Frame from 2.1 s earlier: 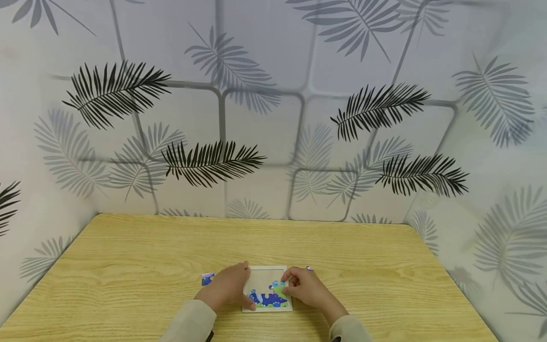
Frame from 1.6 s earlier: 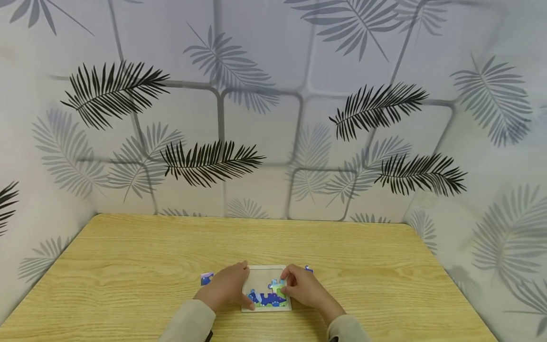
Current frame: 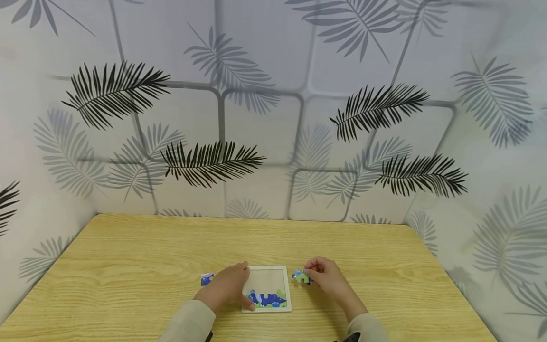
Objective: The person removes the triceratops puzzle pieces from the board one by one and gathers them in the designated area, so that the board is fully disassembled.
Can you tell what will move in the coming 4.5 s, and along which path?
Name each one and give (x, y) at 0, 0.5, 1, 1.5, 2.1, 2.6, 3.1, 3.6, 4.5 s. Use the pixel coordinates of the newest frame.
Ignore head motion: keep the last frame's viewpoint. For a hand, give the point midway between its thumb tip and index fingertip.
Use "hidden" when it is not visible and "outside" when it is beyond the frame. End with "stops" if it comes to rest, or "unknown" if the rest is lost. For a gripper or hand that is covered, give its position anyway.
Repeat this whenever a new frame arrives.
light blue and green puzzle piece: (302, 276) (322, 275) stops
right hand: (304, 262) (324, 262) (326, 263) (327, 262) (324, 262) (295, 266) (266, 277) (256, 287) (257, 285)

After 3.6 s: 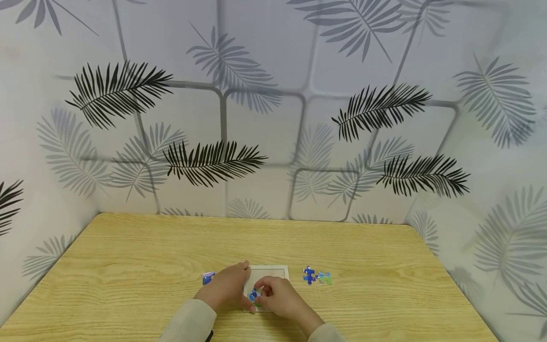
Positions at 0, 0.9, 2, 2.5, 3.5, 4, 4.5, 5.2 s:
blue and green corner puzzle piece: (254, 297) (255, 295) (262, 292) (298, 290) (310, 296) stops
right hand: (257, 286) (259, 285) (267, 276) (300, 276) (314, 280) (303, 278) (280, 283) (272, 291)

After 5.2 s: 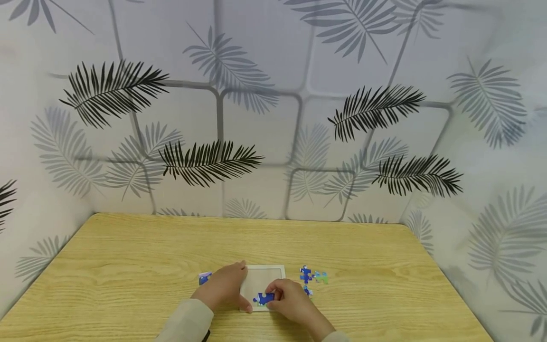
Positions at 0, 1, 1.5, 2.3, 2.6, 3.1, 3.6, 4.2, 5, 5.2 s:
dark blue edge puzzle piece: (264, 299) (264, 298) (264, 298) (300, 291) (320, 291) (324, 296) stops
right hand: (268, 290) (270, 290) (272, 284) (303, 275) (322, 276) (327, 278) (326, 278) (305, 274) (277, 283) (276, 285)

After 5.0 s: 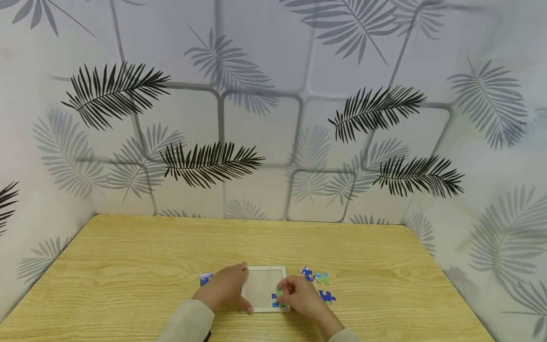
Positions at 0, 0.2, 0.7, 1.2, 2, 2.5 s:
dinosaur tail corner puzzle piece: (277, 300) (277, 300) (276, 300) (278, 300) (326, 285) (340, 289)
right hand: (278, 285) (277, 286) (278, 285) (279, 281) (324, 270) (337, 271)

